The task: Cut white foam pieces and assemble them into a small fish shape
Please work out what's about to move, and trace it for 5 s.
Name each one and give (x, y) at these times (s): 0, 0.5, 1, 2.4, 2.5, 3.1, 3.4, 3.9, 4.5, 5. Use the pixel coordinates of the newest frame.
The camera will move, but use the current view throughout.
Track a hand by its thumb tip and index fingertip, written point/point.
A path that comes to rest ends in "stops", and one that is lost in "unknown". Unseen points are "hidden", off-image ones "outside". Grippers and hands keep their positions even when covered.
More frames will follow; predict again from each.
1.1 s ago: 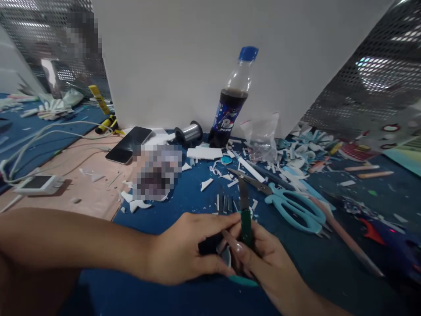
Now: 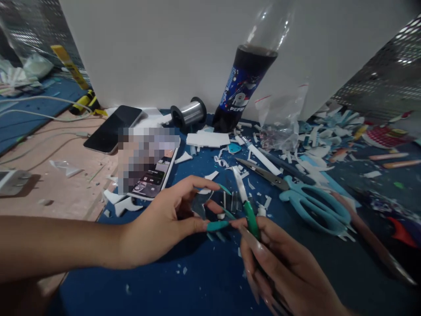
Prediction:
green-handled craft knife: (249, 211) (248, 209) (244, 210) (227, 223) (228, 223) (230, 222) (228, 223) (229, 218) (227, 216) (233, 213)
small white and dark foam fish-tail piece: (201, 204) (206, 201) (208, 204) (207, 205) (207, 205) (207, 205) (208, 210) (207, 206) (205, 208) (205, 203)
left hand: (214, 226)/(218, 190) (218, 225)/(218, 183) (219, 218)/(212, 188) (216, 222)/(219, 198) (216, 223)/(220, 199) (212, 221)/(219, 196) (211, 227)/(219, 202) (214, 217)/(202, 172) (214, 222)/(205, 176) (212, 214)/(200, 169)
right hand: (249, 234)/(234, 240) (249, 229)/(240, 238) (248, 229)/(245, 250) (244, 233)/(239, 212) (245, 232)/(240, 212) (248, 229)/(245, 213) (245, 228)/(243, 213) (248, 225)/(247, 212) (241, 222)/(242, 210) (247, 221)/(251, 214)

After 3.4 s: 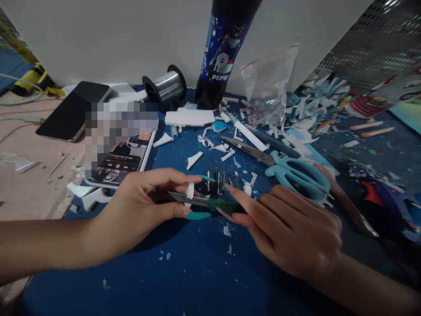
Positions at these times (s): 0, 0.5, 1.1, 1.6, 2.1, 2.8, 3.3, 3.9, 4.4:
green-handled craft knife: (213, 203) (214, 198) (212, 196) (218, 192) (227, 175) (235, 179) (227, 186) (223, 190) (223, 191)
small white and dark foam fish-tail piece: (190, 192) (191, 188) (189, 190) (189, 185) (193, 187) (197, 180) stops
left hand: (194, 209)/(201, 182) (196, 198)/(185, 153) (197, 204)/(189, 158) (195, 196)/(183, 150) (200, 200)/(188, 153) (194, 177)/(204, 159) (199, 190)/(207, 180) (201, 191)/(205, 180) (198, 193)/(203, 182)
right hand: (230, 206)/(229, 191) (233, 202)/(233, 190) (226, 201)/(227, 189) (232, 199)/(237, 191) (239, 187)/(240, 180) (243, 181)/(234, 214) (236, 201)/(235, 234) (232, 207)/(251, 243) (228, 207)/(253, 241)

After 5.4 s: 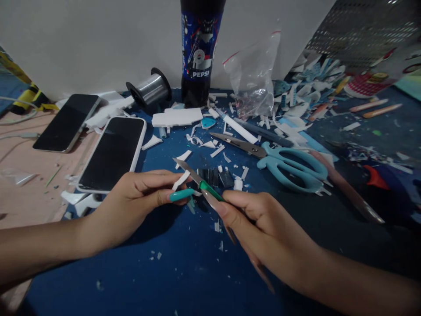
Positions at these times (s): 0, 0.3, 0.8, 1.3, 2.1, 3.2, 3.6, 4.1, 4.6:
green-handled craft knife: (205, 188) (206, 188) (202, 192) (196, 197) (200, 195) (207, 189) (205, 192) (201, 194) (200, 198)
small white and dark foam fish-tail piece: (181, 181) (180, 179) (184, 187) (185, 196) (182, 191) (180, 185) (181, 189) (183, 193) (180, 188)
left hand: (185, 193)/(197, 185) (184, 188)/(191, 176) (185, 199)/(200, 188) (185, 204)/(197, 199) (186, 200)/(192, 196) (185, 195)/(192, 184) (184, 199)/(191, 193) (184, 202)/(192, 197) (184, 197)/(189, 191)
right hand: (208, 202)/(236, 232) (210, 204)/(236, 237) (204, 207)/(229, 240) (199, 207)/(220, 249) (204, 208)/(234, 249) (218, 206)/(239, 234) (211, 210)/(240, 241) (206, 210)/(241, 243) (202, 212)/(239, 253)

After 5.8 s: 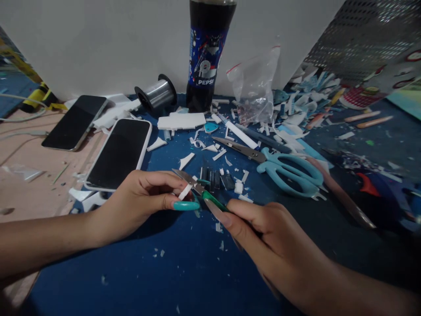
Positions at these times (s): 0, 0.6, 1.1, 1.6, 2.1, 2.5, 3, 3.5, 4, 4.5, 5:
green-handled craft knife: (207, 196) (202, 198) (205, 195) (203, 199) (199, 199) (197, 201) (199, 198) (197, 204) (196, 210) (230, 201) (226, 185)
small white and dark foam fish-tail piece: (185, 191) (187, 194) (186, 193) (186, 194) (189, 194) (190, 196) (188, 193) (190, 194) (192, 194) (177, 184) (179, 180)
left hand: (186, 200)/(196, 193) (187, 205)/(190, 198) (189, 201)/(191, 195) (188, 202)/(192, 197) (189, 206)/(193, 198) (188, 210)/(196, 198) (188, 205)/(194, 189) (189, 211)/(193, 200) (189, 209)/(193, 196) (187, 198)/(192, 168) (185, 194)/(193, 169)
right hand: (211, 211)/(241, 242) (207, 211)/(245, 245) (209, 210)/(248, 247) (208, 213)/(243, 246) (203, 209)/(231, 252) (200, 211)/(228, 255) (203, 207)/(231, 252) (204, 214)/(231, 252) (202, 217)/(231, 257) (227, 214)/(225, 221) (228, 205)/(233, 230)

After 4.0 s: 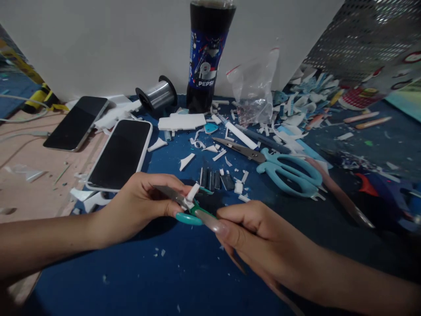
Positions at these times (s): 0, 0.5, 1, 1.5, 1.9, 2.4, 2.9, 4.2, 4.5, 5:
green-handled craft knife: (196, 210) (230, 201) (226, 185) (228, 176) (219, 192) (214, 199) (214, 206) (213, 208) (215, 211) (217, 207)
small white and dark foam fish-tail piece: (192, 194) (178, 184) (180, 180) (186, 187) (189, 194) (187, 208) (185, 215) (186, 221) (181, 225) (188, 220)
left hand: (190, 209)/(194, 196) (187, 198)/(192, 168) (186, 194)/(193, 170) (187, 198)/(206, 169) (185, 201)/(203, 178) (183, 209)/(193, 207) (183, 214)/(185, 210) (180, 217)/(179, 210) (177, 220)/(174, 213) (182, 225)/(187, 223)
right hand: (203, 217)/(231, 256) (227, 214)/(226, 221) (228, 205)/(233, 230) (231, 190)/(244, 216) (223, 203)/(227, 213) (212, 209)/(230, 217) (208, 218)/(238, 227) (211, 220)/(245, 230) (212, 221)/(245, 230) (214, 215)/(244, 226)

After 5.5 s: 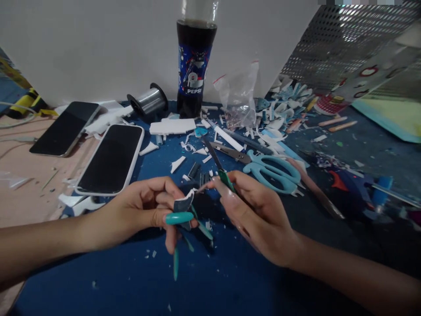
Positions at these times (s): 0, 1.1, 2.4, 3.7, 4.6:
green-handled craft knife: (224, 177) (244, 193) (236, 176) (208, 202) (204, 206)
small white and dark foam fish-tail piece: (184, 204) (171, 191) (166, 184) (178, 202) (181, 211)
left hand: (181, 215)/(185, 206) (178, 207)/(185, 184) (177, 200)/(181, 185) (182, 215)/(197, 214) (184, 222)/(200, 227)
right hand: (217, 188)/(212, 196) (226, 196)/(249, 247) (230, 178)/(211, 193) (205, 205)/(226, 226) (200, 210)/(223, 235)

